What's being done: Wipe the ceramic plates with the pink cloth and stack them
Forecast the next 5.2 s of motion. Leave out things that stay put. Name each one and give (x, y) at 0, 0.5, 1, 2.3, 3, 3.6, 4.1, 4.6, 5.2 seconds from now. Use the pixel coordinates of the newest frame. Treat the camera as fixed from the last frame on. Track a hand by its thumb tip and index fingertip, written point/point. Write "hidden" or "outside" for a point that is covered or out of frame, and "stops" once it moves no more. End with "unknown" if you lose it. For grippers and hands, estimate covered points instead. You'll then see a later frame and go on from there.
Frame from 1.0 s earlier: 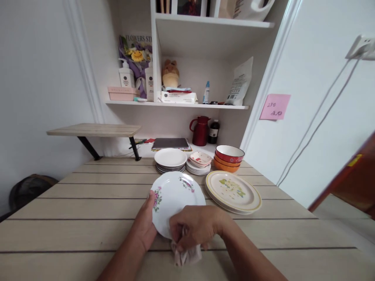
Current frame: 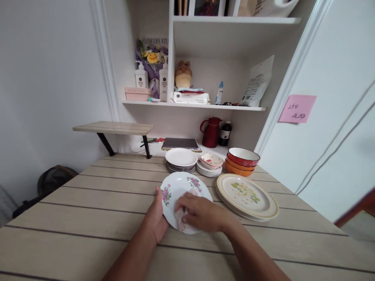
pink cloth: (181, 220) (194, 192) (175, 188) (182, 183) (168, 180) (183, 234) (194, 191) (173, 183) (201, 175)
left hand: (163, 186)/(179, 187) (170, 187)/(175, 185) (167, 186)/(180, 186) (174, 190)/(177, 186) (164, 185)/(177, 185) (169, 188)/(178, 189) (165, 186)/(178, 187) (164, 185)/(180, 184) (180, 195)/(177, 188)
right hand: (187, 221)/(177, 212) (197, 194)/(197, 187) (180, 195)/(171, 183) (188, 190)/(179, 184) (172, 198)/(165, 187) (185, 230)/(180, 224) (198, 196)/(193, 192) (177, 202)/(167, 189) (202, 181)/(200, 173)

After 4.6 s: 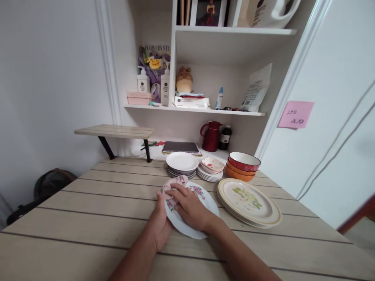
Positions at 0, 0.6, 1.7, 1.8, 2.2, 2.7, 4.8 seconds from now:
white plate with purple flowers: (190, 208) (191, 212) (188, 208) (186, 203) (173, 192) (150, 189) (189, 205)
pink cloth: (175, 187) (203, 179) (213, 171) (211, 174) (200, 181) (187, 191) (221, 175)
left hand: (166, 189)/(181, 188) (182, 201)/(179, 193) (175, 196)/(173, 190) (171, 195)/(168, 188) (163, 192)/(158, 182) (140, 190)/(137, 182) (173, 195)/(172, 189)
right hand: (178, 208)/(168, 194) (204, 186)/(202, 178) (209, 182)/(207, 169) (207, 183)/(207, 173) (200, 182)/(195, 190) (200, 185)/(203, 168) (202, 178)/(189, 183)

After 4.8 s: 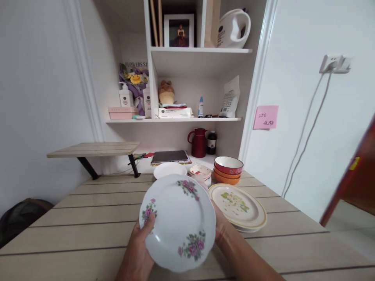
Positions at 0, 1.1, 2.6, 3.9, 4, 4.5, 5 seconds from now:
white plate with purple flowers: (178, 222) (174, 200) (180, 243) (172, 229) (174, 231) (175, 230) (178, 232)
pink cloth: (203, 187) (200, 188) (190, 196) (164, 224) (165, 225) (171, 247) (190, 247)
left hand: (159, 214)/(160, 206) (156, 210)/(154, 198) (161, 218)/(171, 215) (162, 218)/(169, 214) (162, 218)/(169, 215) (156, 214)/(171, 212) (150, 214)/(170, 213)
right hand: (187, 191)/(176, 198) (187, 195)/(187, 188) (189, 213)/(183, 202) (178, 241)/(166, 204) (176, 240)/(161, 213) (182, 256)/(166, 240) (197, 250)/(182, 241)

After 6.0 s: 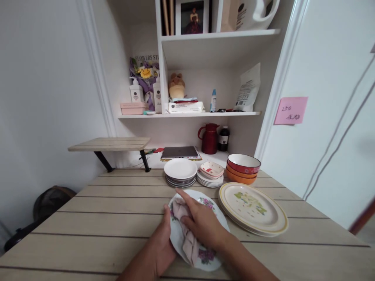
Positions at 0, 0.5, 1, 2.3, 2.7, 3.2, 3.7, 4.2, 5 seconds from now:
white plate with purple flowers: (198, 229) (201, 234) (200, 233) (190, 221) (192, 225) (193, 224) (189, 222) stops
pink cloth: (186, 228) (188, 214) (178, 218) (184, 202) (201, 242) (177, 201) (196, 237) (187, 206) (180, 205)
left hand: (172, 206)/(191, 208) (178, 206)/(195, 210) (171, 205)/(191, 206) (168, 204)/(184, 204) (170, 207)/(185, 209) (171, 206)/(184, 204) (175, 208)/(186, 209) (170, 207)/(183, 204) (170, 207)/(182, 204)
right hand: (187, 220)/(177, 193) (194, 223)/(188, 191) (188, 229)/(174, 216) (192, 212)/(180, 201) (208, 248)/(202, 233) (186, 209)/(175, 200) (205, 240)/(202, 232) (197, 215)/(185, 205) (190, 208)/(180, 202)

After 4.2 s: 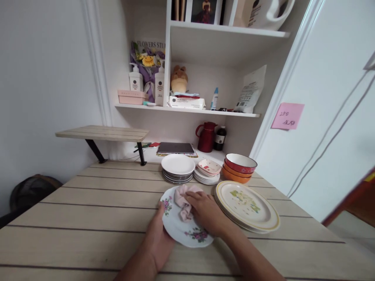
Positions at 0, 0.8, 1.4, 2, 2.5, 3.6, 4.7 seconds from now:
pink cloth: (184, 201) (177, 200) (178, 230) (195, 230) (173, 236) (187, 185) (196, 208)
left hand: (168, 201)/(180, 199) (168, 201)/(180, 199) (169, 201)/(181, 199) (176, 202)/(184, 204) (162, 200)/(183, 203) (172, 201)/(181, 200) (171, 201)/(180, 199)
right hand: (194, 211)/(182, 200) (187, 203)/(177, 197) (187, 226)/(177, 224) (202, 221)/(188, 223) (172, 255)/(165, 218) (191, 197)/(182, 190) (199, 204)/(196, 198)

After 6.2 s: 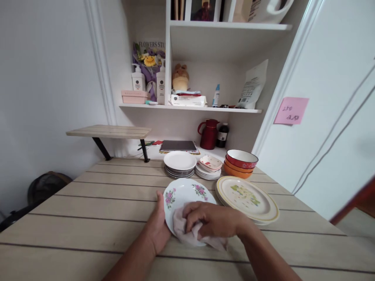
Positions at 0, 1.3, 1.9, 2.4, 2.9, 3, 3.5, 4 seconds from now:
pink cloth: (187, 229) (196, 183) (183, 194) (182, 228) (187, 190) (195, 195) (170, 195) (194, 219)
left hand: (164, 191)/(186, 192) (175, 193)/(174, 189) (166, 189)/(181, 191) (165, 191)/(181, 194) (177, 194)/(178, 191) (177, 195)/(179, 193) (169, 192)/(180, 190) (168, 193)/(178, 192)
right hand: (200, 235)/(187, 236) (197, 193)/(195, 181) (194, 209)/(179, 196) (188, 230)/(181, 221) (193, 198)/(190, 191) (201, 202)/(198, 196) (177, 204)/(167, 190) (198, 216)/(196, 209)

